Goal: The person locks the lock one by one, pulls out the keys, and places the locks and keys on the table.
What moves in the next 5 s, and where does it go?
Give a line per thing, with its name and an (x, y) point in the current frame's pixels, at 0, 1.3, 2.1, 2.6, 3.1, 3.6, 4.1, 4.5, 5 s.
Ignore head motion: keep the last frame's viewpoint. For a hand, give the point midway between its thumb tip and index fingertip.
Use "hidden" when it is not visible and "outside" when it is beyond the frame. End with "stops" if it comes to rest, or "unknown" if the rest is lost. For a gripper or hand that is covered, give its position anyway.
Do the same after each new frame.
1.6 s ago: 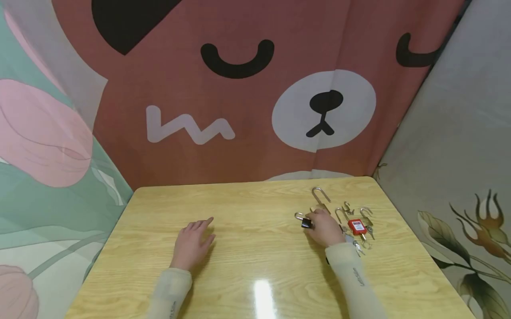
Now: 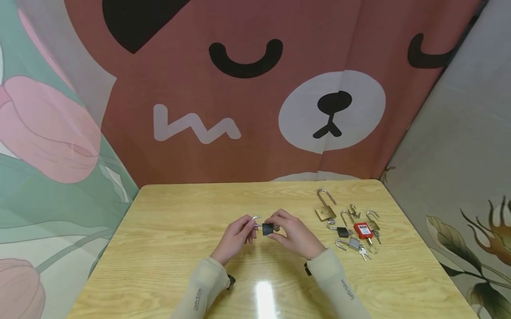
small black padlock: (267, 229) (269, 226) (268, 228) (266, 228) (265, 226) (265, 226) (253, 220) (253, 221) (255, 224)
small silver key: (276, 228) (282, 224) (281, 226) (279, 226) (276, 226) (273, 226) (283, 223) (279, 232) (270, 260)
left hand: (258, 225) (263, 232) (265, 233) (267, 230) (267, 228) (269, 227) (256, 221) stops
right hand: (268, 231) (270, 223) (269, 225) (267, 224) (270, 221) (274, 228) (286, 223) (281, 235) (274, 261)

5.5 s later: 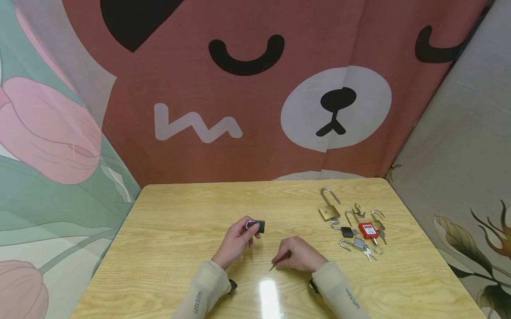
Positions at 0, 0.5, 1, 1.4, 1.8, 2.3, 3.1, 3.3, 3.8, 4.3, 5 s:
small black padlock: (259, 227) (262, 229) (270, 239) (269, 244) (271, 246) (273, 250) stops
large long-shackle brass padlock: (329, 209) (329, 209) (329, 209) (329, 209) (329, 209) (329, 209) (329, 209) (329, 209) (327, 205) (324, 204) (287, 212)
left hand: (261, 228) (265, 233) (271, 239) (270, 238) (270, 242) (273, 252) (273, 251) (273, 251) (273, 251) (269, 249) (265, 229)
right hand: (277, 266) (270, 235) (267, 239) (269, 243) (272, 251) (273, 256) (277, 248) (298, 220) (327, 212) (326, 211) (291, 210)

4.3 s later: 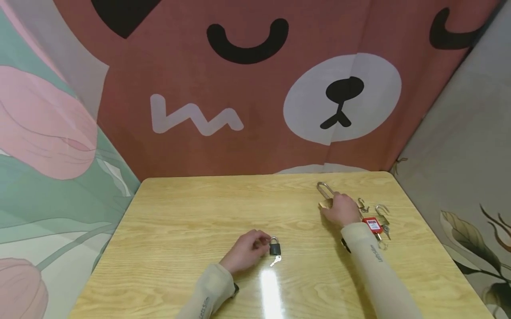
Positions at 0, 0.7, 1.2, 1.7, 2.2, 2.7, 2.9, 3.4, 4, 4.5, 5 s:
large long-shackle brass padlock: (327, 199) (290, 209) (276, 227) (278, 226) (278, 221) (280, 224) (281, 224) (279, 226) stops
silver key with ring: hidden (303, 215) (298, 220) (293, 226) hidden hidden hidden hidden hidden hidden (290, 224)
left hand: (271, 245) (267, 226) (254, 209) (252, 212) (254, 215) (259, 219) (257, 222) (256, 224) (257, 222) (253, 222) (253, 221)
right hand: (329, 206) (294, 206) (279, 225) (280, 224) (283, 219) (283, 223) (283, 224) (280, 226) (277, 224) (282, 219) (291, 228)

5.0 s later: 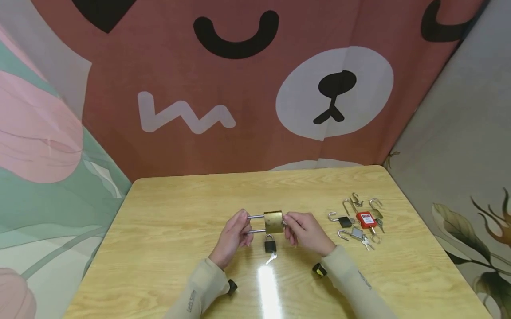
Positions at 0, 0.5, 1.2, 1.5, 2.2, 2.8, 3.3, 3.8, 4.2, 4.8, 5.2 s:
large long-shackle brass padlock: (271, 222) (261, 219) (262, 220) (262, 221) (272, 225) (282, 220) (284, 224) (286, 230) (287, 235) stops
silver key with ring: (285, 222) (303, 214) (291, 254) stops
left hand: (248, 220) (239, 218) (241, 218) (241, 217) (252, 219) (268, 213) (281, 227) (283, 232) (286, 238) stops
right hand: (286, 226) (304, 214) (294, 255) (293, 245) (271, 222) (287, 216) (292, 221) (289, 216) (289, 225) (290, 229) (289, 235)

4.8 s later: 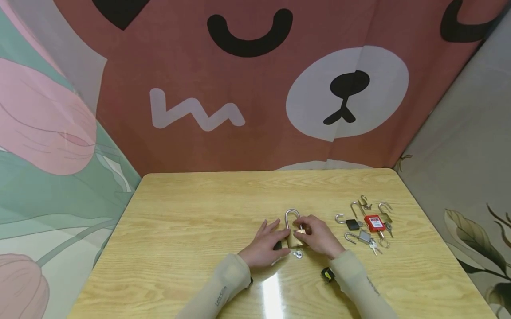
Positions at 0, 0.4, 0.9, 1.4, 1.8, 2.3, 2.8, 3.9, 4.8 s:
small black padlock: (352, 224) (352, 224) (352, 224) (352, 223) (351, 222) (335, 214) (285, 226) (283, 225) (276, 219)
left hand: (292, 241) (292, 241) (293, 242) (290, 241) (288, 240) (286, 231) (282, 223) (275, 226) (281, 225)
right hand: (296, 229) (295, 235) (295, 236) (333, 216) (350, 226) (335, 215) (286, 227) (285, 224) (280, 216)

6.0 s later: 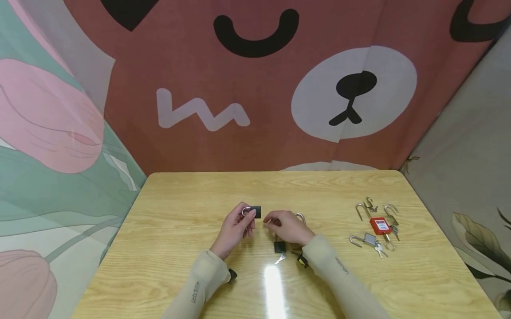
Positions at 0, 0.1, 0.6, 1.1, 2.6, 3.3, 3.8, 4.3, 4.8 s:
small black padlock: (255, 212) (254, 212) (259, 213) (267, 213) (268, 209) (268, 213) stops
left hand: (257, 214) (257, 214) (262, 216) (269, 215) (267, 205) (269, 209) (268, 211) (275, 224) (289, 256)
right hand: (267, 224) (268, 222) (265, 213) (266, 216) (271, 207) (272, 215) (272, 218) (302, 214) (367, 237)

